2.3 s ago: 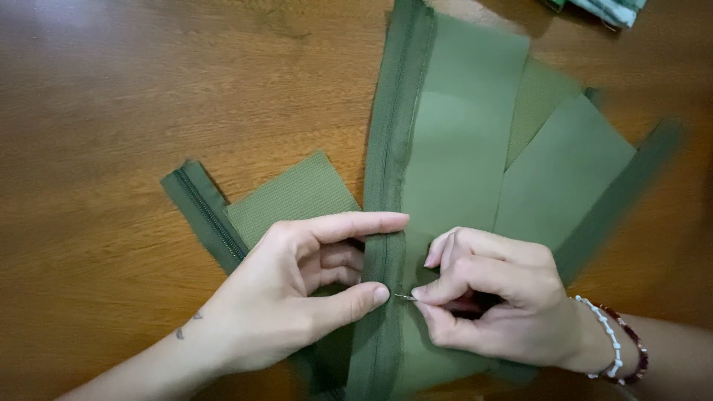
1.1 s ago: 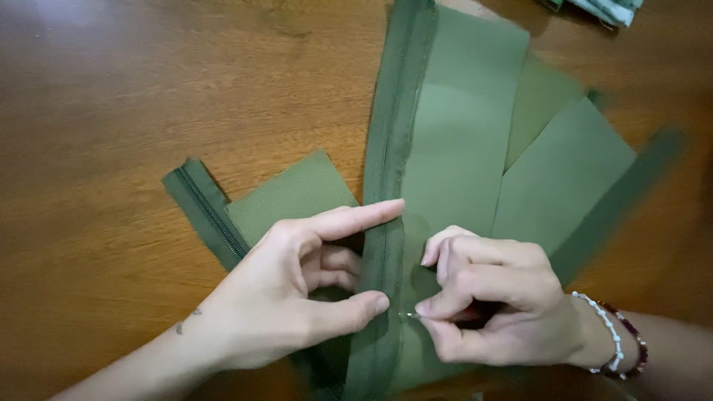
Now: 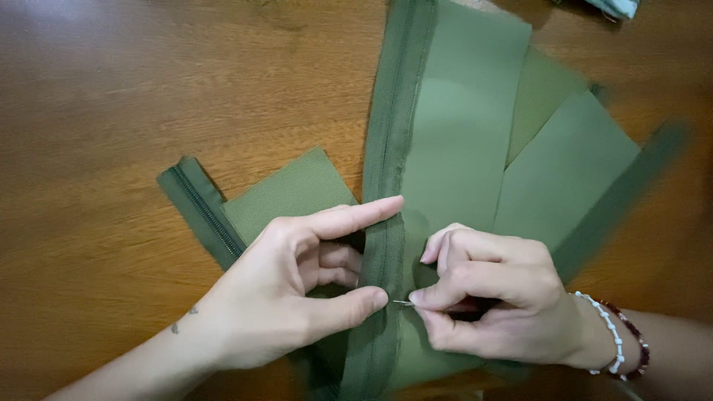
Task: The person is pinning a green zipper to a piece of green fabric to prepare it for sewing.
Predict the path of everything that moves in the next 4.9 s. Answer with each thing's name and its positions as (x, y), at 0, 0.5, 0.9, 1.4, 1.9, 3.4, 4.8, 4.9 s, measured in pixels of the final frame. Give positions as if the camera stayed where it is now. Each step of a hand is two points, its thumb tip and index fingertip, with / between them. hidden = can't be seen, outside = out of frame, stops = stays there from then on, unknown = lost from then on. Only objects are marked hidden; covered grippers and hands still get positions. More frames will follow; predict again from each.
seam ripper: (411, 303) (412, 300) (410, 301) (426, 354) hidden (410, 293) (410, 306) (412, 318)
left hand: (385, 297)/(408, 201) (385, 298)/(409, 201) (387, 299)/(408, 202) (387, 301)/(408, 204) (378, 279)/(395, 186) (382, 309)/(386, 212) (390, 310)/(414, 269) (391, 309)/(415, 261)
right hand: (412, 303)/(433, 312) (414, 299)/(436, 311) (411, 299)/(433, 310) (427, 360)/(438, 352) (430, 326)/(468, 333) (409, 293)/(428, 303) (409, 307)/(436, 313) (412, 316)/(439, 318)

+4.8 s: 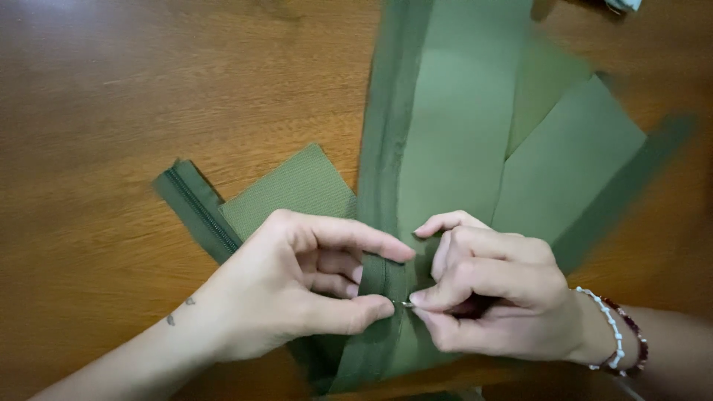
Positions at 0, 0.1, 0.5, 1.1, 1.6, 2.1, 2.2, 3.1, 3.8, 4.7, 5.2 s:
seam ripper: (411, 304) (413, 316) (425, 341) (431, 298) (436, 266) (429, 283) (425, 302) (416, 301) (415, 294) (419, 319) (418, 389)
left hand: (391, 308)/(415, 267) (392, 308)/(416, 260) (393, 308)/(415, 255) (375, 278)/(402, 230) (378, 269)/(402, 226) (391, 320)/(406, 266) (392, 321)/(407, 273) (396, 321)/(410, 273) (399, 313)/(409, 267) (397, 307)/(410, 260) (402, 298)/(411, 262)
right hand: (410, 305)/(437, 311) (413, 315)/(440, 317) (421, 333)/(451, 340) (464, 399)/outside (446, 272)/(448, 269) (435, 284)/(440, 281) (429, 300)/(434, 296) (421, 298)/(431, 299) (425, 291)/(427, 295) (423, 324)/(440, 326) (423, 385)/(438, 383)

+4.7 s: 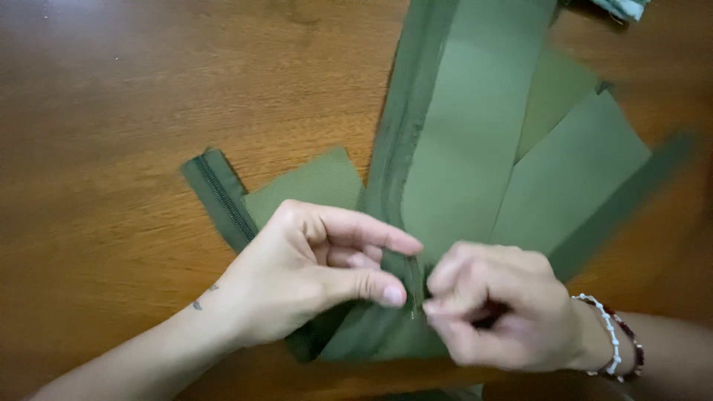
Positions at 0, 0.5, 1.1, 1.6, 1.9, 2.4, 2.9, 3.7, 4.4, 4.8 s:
long green fabric strip with zipper: (450, 173) (459, 179) (463, 163) (484, 177) (482, 184) (487, 190) (496, 197) (504, 245) (513, 190) (501, 198)
seam ripper: (427, 312) (426, 378) (459, 322) (483, 280) (530, 238) hidden hidden hidden (478, 317) (572, 179)
left hand: (406, 299)/(418, 255) (410, 291)/(419, 257) (389, 255)/(411, 223) (407, 296)/(425, 231) (415, 310)/(431, 242) (419, 332)/(443, 265) (414, 325)/(440, 246) (442, 377)/(443, 286) (421, 345)/(438, 240) (420, 341)/(441, 243)
right hand: (430, 317)/(447, 319) (431, 374)/(445, 373) outside (432, 303)/(435, 253) (487, 235)/(484, 247) (498, 248)/(493, 256) (611, 123)/(608, 142) outside (445, 309)/(447, 313) (513, 171)/(510, 187)

